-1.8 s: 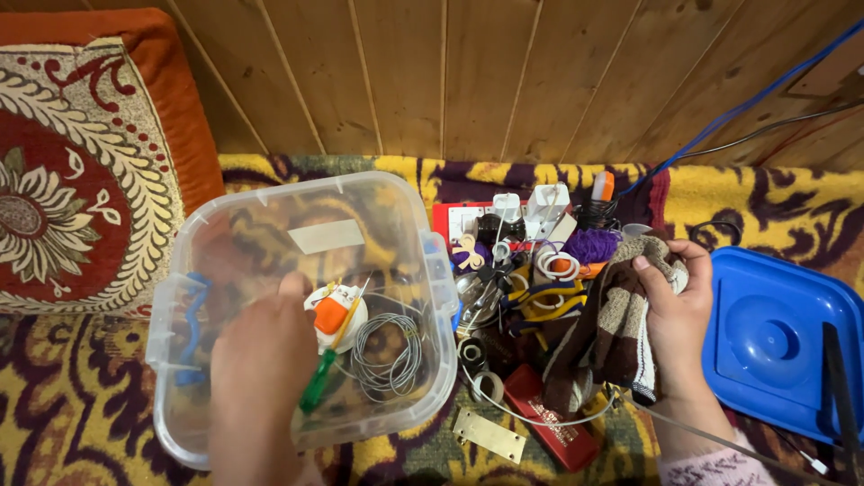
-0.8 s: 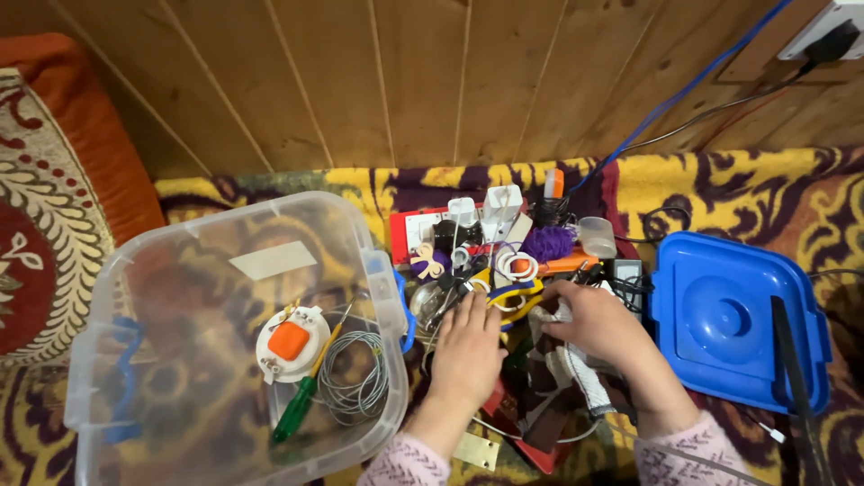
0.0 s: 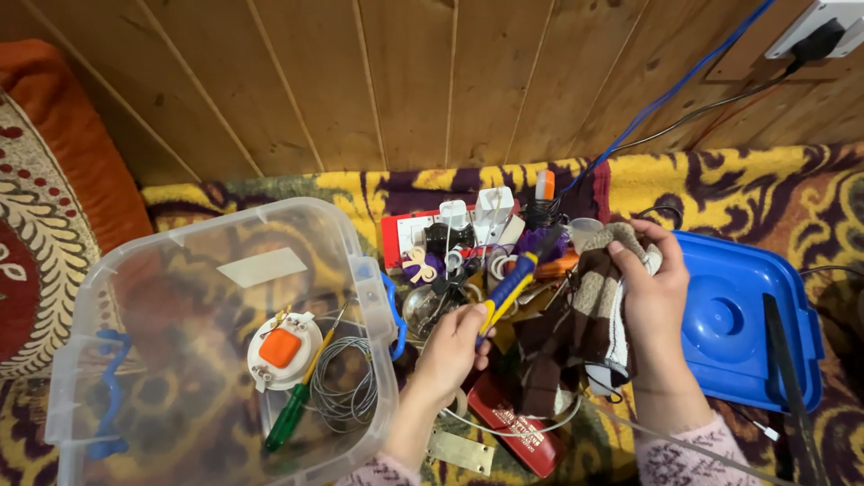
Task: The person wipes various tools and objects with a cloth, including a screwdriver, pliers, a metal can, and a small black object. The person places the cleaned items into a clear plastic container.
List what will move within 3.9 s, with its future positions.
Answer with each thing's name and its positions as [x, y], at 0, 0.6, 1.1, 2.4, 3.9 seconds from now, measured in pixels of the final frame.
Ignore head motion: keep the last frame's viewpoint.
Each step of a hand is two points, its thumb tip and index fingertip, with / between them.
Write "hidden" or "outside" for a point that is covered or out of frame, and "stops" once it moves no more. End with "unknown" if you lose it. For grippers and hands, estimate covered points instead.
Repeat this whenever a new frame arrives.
brown and beige checked cloth: [583, 313] [581, 323] [593, 308] [515, 341] [559, 343]
yellow and blue pliers: [517, 277] [536, 298] [546, 310] [482, 262] [523, 281]
left hand: [485, 309]/[500, 318] [529, 336]/[534, 323] [545, 347]/[536, 344] [466, 296]/[494, 285] [508, 314]/[525, 310]
right hand: [615, 246]/[630, 228] [568, 267]/[589, 234] [596, 256]/[616, 227] [505, 337]/[513, 294] [547, 293]/[549, 266]

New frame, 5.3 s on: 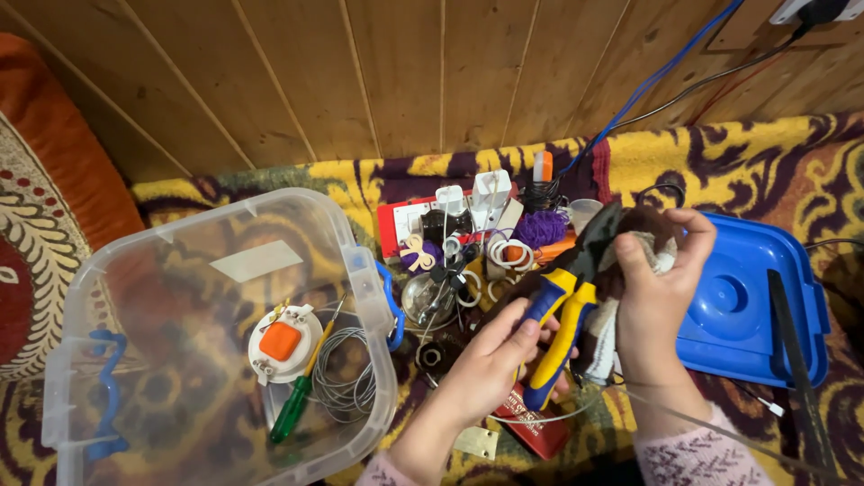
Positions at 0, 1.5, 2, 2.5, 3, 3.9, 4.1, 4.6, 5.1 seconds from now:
brown and beige checked cloth: [624, 277] [503, 358] [555, 309] [585, 283] [503, 354] [557, 336] [553, 342] [545, 346] [535, 348]
yellow and blue pliers: [571, 293] [480, 252] [521, 279] [532, 292] [472, 253] hidden hidden [209, 355] [267, 330]
left hand: [538, 322]/[553, 330] [455, 281]/[486, 277] [491, 300]/[508, 282] [512, 321]/[530, 298] [448, 294]/[466, 269] [335, 339]/[357, 328] [246, 349]/[280, 334] [254, 373]/[238, 355] [274, 369]/[269, 324]
right hand: [623, 234]/[672, 220] [489, 351]/[476, 324] [558, 274]/[559, 236] [593, 249]/[614, 207] [485, 350]/[470, 313] [565, 302]/[545, 270] [556, 303]/[538, 271] [534, 306]/[521, 273] [526, 310]/[515, 278]

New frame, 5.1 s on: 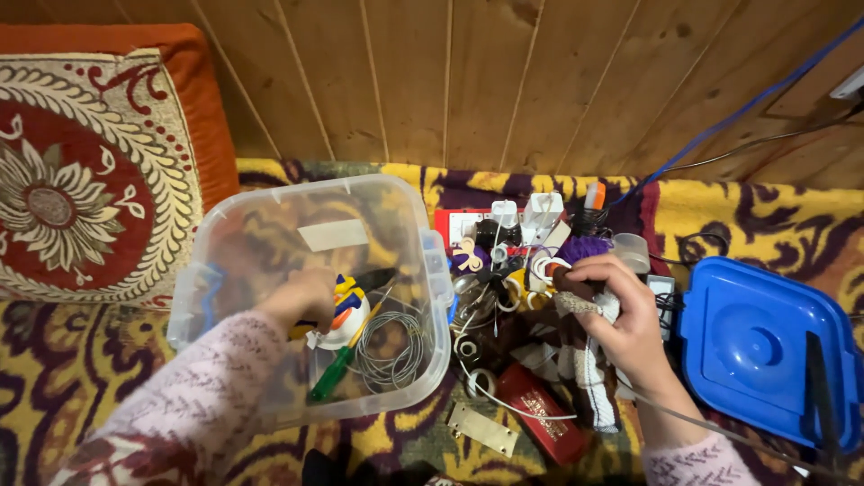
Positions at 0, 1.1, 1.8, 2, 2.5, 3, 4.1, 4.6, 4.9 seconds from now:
brown and beige checked cloth: [578, 344] [589, 342] [652, 342] [643, 345] [640, 343] [641, 322] [662, 306] [602, 334] [668, 310]
long green-handled screwdriver: hidden hidden [584, 320] [584, 320] [581, 318] [564, 303] [590, 308] [575, 284] [588, 302]
left hand: [325, 336]/[325, 296] [344, 315]/[331, 286] [558, 319]/[560, 296] [520, 363]/[535, 317] [562, 371]/[552, 336] [545, 331]/[549, 335] [565, 348]/[551, 336] [543, 324]/[534, 315] [575, 339]/[546, 329]
right hand: [574, 309]/[568, 280] [587, 304]/[582, 273] [669, 293]/[671, 281] [646, 295]/[666, 268] [625, 307]/[646, 267] [642, 282]/[656, 261] [677, 246]/[663, 238] [587, 274]/[579, 274] [675, 243]/[654, 243]

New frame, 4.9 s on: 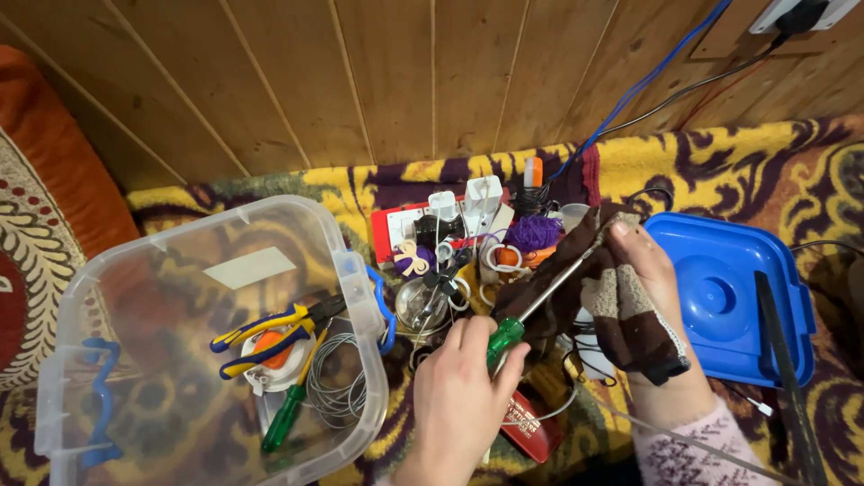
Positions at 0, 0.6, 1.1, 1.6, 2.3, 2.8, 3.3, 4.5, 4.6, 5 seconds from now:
brown and beige checked cloth: [614, 297] [572, 318] [574, 314] [612, 297] [515, 344] [529, 354] [511, 382] [515, 366] [512, 368] [517, 377]
long green-handled screwdriver: [527, 313] [522, 305] [526, 298] [541, 300] [466, 263] [489, 246] [410, 303] [423, 270] [420, 271] [430, 268]
left hand: [524, 346]/[494, 339] [498, 330]/[499, 328] [508, 344]/[490, 319] [505, 339]/[509, 317] [472, 324]/[455, 300] [488, 330]/[473, 268] [431, 299]/[445, 307] [463, 307]/[457, 269] [469, 307]/[465, 275] [463, 308]/[471, 273]
right hand: [611, 224]/[592, 226] [563, 254]/[556, 241] [563, 256]/[557, 248] [618, 223]/[592, 232] [487, 297]/[493, 271] [489, 306]/[499, 264] [473, 365]/[469, 322] [481, 342]/[496, 299] [482, 342]/[498, 301] [479, 355]/[488, 307]

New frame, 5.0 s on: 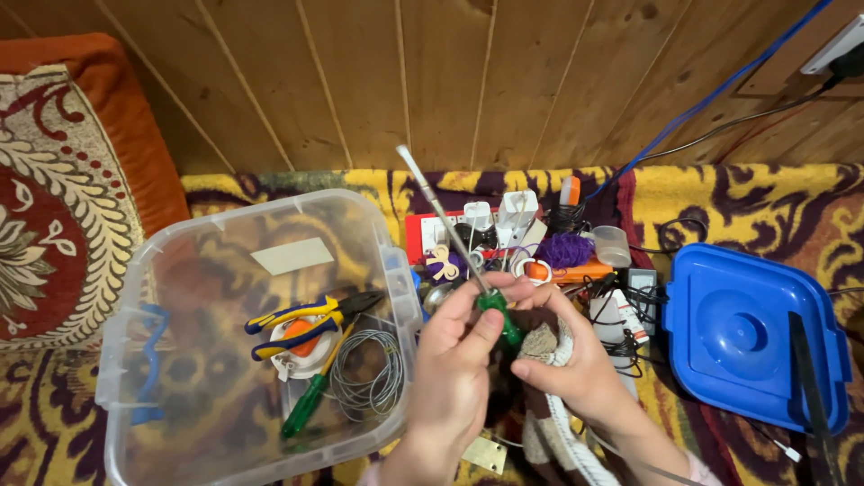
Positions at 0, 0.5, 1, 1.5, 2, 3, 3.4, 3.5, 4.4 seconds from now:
brown and beige checked cloth: [547, 385] [549, 390] [573, 362] [573, 364] [573, 369] [658, 314] [669, 313] [652, 316] [543, 371]
long green-handled screwdriver: [473, 270] [470, 273] [372, 236] [270, 296] [326, 339] [331, 356] stops
small black plug adapter: hidden hidden hidden hidden hidden hidden [477, 285] [471, 285] [486, 329]
left hand: [501, 311]/[512, 279] [515, 316]/[522, 280] [432, 302]/[424, 246] [283, 318]/[263, 330] [310, 334]/[306, 340] [505, 315]/[503, 313] [485, 305]/[473, 274] [477, 303]/[468, 279] [490, 331]/[493, 321]
right hand: [511, 359]/[522, 315] [516, 363]/[518, 318] [549, 307]/[558, 278] [552, 310]/[561, 273] [554, 309]/[563, 270] [714, 257]/[760, 245] [689, 260]/[737, 243] [661, 263]/[715, 232] [511, 349]/[506, 297]

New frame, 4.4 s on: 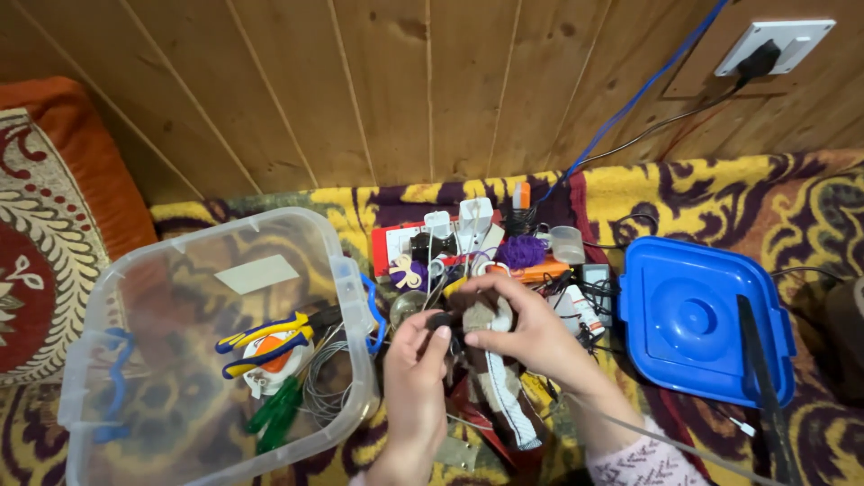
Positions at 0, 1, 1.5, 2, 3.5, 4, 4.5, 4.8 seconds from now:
brown and beige checked cloth: [493, 358] [479, 361] [508, 343] [507, 351] [503, 355] [518, 346] [505, 338] [514, 341]
small black plug adapter: [443, 324] [453, 318] [456, 325] [475, 324] [467, 321] [478, 319] [463, 318] [472, 311]
left hand: [445, 326]/[450, 317] [456, 320]/[449, 295] [455, 323]/[458, 307] [473, 330]/[466, 310] [483, 325]/[475, 310] [485, 330]/[472, 318] [473, 319]/[458, 320] [479, 315]/[473, 314]
right hand: [462, 339]/[457, 292] [463, 332]/[453, 287] [496, 308]/[494, 273] [488, 329]/[481, 297] [483, 310]/[489, 281] [507, 288]/[520, 256] [480, 334]/[491, 259] [494, 316]/[502, 259]

